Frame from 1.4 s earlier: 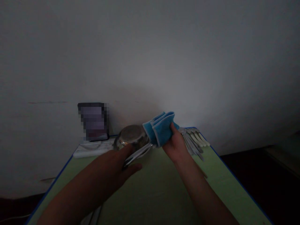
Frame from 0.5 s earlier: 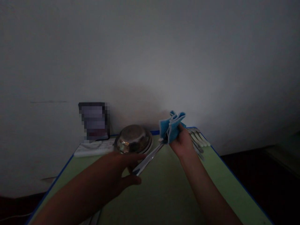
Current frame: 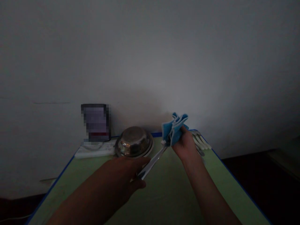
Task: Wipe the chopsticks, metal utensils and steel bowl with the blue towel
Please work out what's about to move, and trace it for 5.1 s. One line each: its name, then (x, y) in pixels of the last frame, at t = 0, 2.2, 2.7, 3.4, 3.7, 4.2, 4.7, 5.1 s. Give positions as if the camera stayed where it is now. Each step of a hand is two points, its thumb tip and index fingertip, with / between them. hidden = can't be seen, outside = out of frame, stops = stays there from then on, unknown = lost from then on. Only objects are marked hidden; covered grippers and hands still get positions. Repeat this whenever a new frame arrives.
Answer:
blue towel: (174, 129) (167, 134) (171, 131) (159, 164) (159, 163) (157, 162) (159, 160) (157, 165)
metal table knife: (160, 154) (148, 152) (158, 156) (149, 186) (154, 188) (149, 182) (154, 185) (155, 189)
left hand: (142, 179)/(154, 165) (123, 180)/(138, 178) (155, 171)/(152, 179) (155, 185)/(155, 199) (160, 193)/(156, 208) (151, 182)/(151, 198) (158, 192)/(158, 204) (160, 192)/(154, 211)
right hand: (178, 121)/(177, 114) (172, 125)/(167, 124) (177, 121)/(172, 115) (163, 153)/(157, 154) (164, 150)/(156, 152) (165, 149)/(156, 151) (167, 150)/(161, 151) (164, 153)/(159, 154)

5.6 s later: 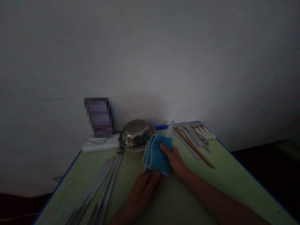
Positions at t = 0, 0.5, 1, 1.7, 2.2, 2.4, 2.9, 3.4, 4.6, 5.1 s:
blue towel: (157, 154) (157, 154) (158, 153) (162, 149) (166, 150) (168, 151) (168, 152) (161, 150) (163, 148) (162, 147)
metal table knife: (158, 167) (160, 155) (155, 172) (156, 167) (164, 174) (165, 175) (166, 174) (157, 173) (160, 171) (159, 172)
left hand: (160, 171)/(162, 185) (158, 171)/(159, 178) (158, 172)/(160, 171) (155, 174)/(154, 189) (160, 191)/(154, 202) (161, 198)/(156, 204) (166, 199)/(168, 198) (161, 177)/(157, 190) (162, 176)/(156, 193) (161, 180)/(154, 197)
right hand: (162, 145)/(158, 145) (161, 144)/(158, 145) (167, 139)/(161, 142) (169, 139)/(161, 139) (168, 139)/(161, 141) (170, 139)/(164, 143) (171, 139)/(164, 143) (166, 139)/(160, 141) stops

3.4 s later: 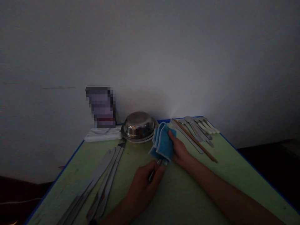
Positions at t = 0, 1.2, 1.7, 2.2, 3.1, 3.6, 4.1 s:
blue towel: (163, 142) (165, 140) (164, 139) (170, 142) (173, 143) (167, 145) (168, 141)
metal table knife: (158, 164) (161, 162) (161, 162) (164, 166) (166, 169) (163, 166) (166, 167)
left hand: (163, 167)/(157, 180) (163, 167)/(157, 183) (163, 171)/(154, 186) (166, 183)/(159, 198) (167, 190)/(162, 202) (165, 181)/(160, 195) (166, 187)/(157, 201)
right hand: (168, 131)/(162, 133) (173, 132)/(165, 131) (170, 132)/(163, 132) (172, 131)/(167, 136) (176, 129)/(173, 137) (168, 132)/(164, 136) (176, 130)/(165, 131)

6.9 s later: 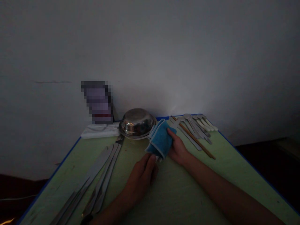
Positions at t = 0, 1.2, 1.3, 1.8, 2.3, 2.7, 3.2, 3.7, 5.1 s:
blue towel: (160, 139) (172, 139) (172, 140) (166, 137) (169, 138) (169, 138) (168, 140) (167, 140) (169, 137)
metal table knife: (159, 151) (167, 163) (168, 165) (162, 157) (166, 161) (168, 164) (169, 166) (167, 167) (167, 162)
left hand: (157, 155)/(157, 170) (167, 184)/(171, 176) (168, 186)/(172, 180) (163, 171)/(166, 174) (166, 170)/(170, 173) (171, 193)/(168, 194) (178, 204)/(173, 181) (173, 191)/(170, 195) (171, 184)/(174, 177)
right hand: (167, 129)/(160, 129) (177, 126)/(172, 133) (177, 126)/(171, 133) (171, 128)/(163, 130) (175, 126)/(167, 131) (174, 127)/(167, 132) (171, 128)/(164, 132) (172, 128)/(162, 131) (175, 127)/(165, 131)

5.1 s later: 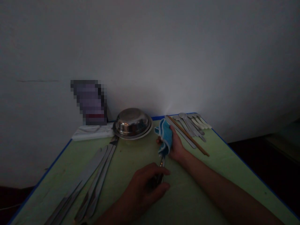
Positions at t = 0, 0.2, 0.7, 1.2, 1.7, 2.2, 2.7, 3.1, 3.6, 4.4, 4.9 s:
blue towel: (165, 137) (159, 138) (162, 134) (164, 135) (159, 138) (151, 141) (153, 140) (152, 138) (152, 138) (156, 136) (167, 132)
metal table knife: (162, 162) (160, 157) (161, 157) (163, 159) (157, 159) (154, 143) (152, 149) (150, 155) (154, 145) (154, 157) (162, 156)
left hand: (166, 183)/(169, 176) (162, 170)/(165, 164) (158, 175)/(160, 183) (158, 177)/(155, 169) (158, 164)/(159, 175) (151, 159)/(153, 168) (151, 158)/(151, 168) (150, 156)/(151, 168) (155, 158)/(152, 171) (156, 162)/(158, 172) (161, 172)/(159, 183)
right hand: (170, 126)/(160, 131) (165, 127)/(156, 131) (172, 127)/(162, 127) (167, 128)/(161, 131) (168, 126)/(159, 129) (153, 140)/(151, 135) (158, 133)/(152, 131) (152, 145)/(150, 135) (151, 146)/(149, 136) (158, 132)/(155, 132) (170, 125)/(164, 127)

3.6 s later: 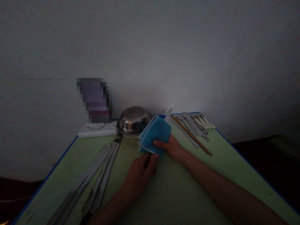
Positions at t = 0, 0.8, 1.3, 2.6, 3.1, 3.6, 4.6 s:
blue towel: (155, 136) (159, 134) (170, 130) (161, 134) (178, 125) (179, 117) (164, 93)
metal table knife: (157, 142) (158, 154) (165, 154) (159, 154) (171, 149) (169, 141) (142, 106)
left hand: (158, 155)/(156, 168) (159, 159)/(162, 169) (165, 169)/(162, 179) (161, 161)/(159, 171) (164, 172)/(163, 181) (163, 165)/(161, 177) (125, 117)/(125, 115)
right hand: (155, 143)/(152, 134) (161, 130)/(158, 130) (173, 124)/(167, 125) (165, 128)/(160, 129) (182, 119)/(179, 120) (183, 113)/(176, 114) (166, 91)/(165, 84)

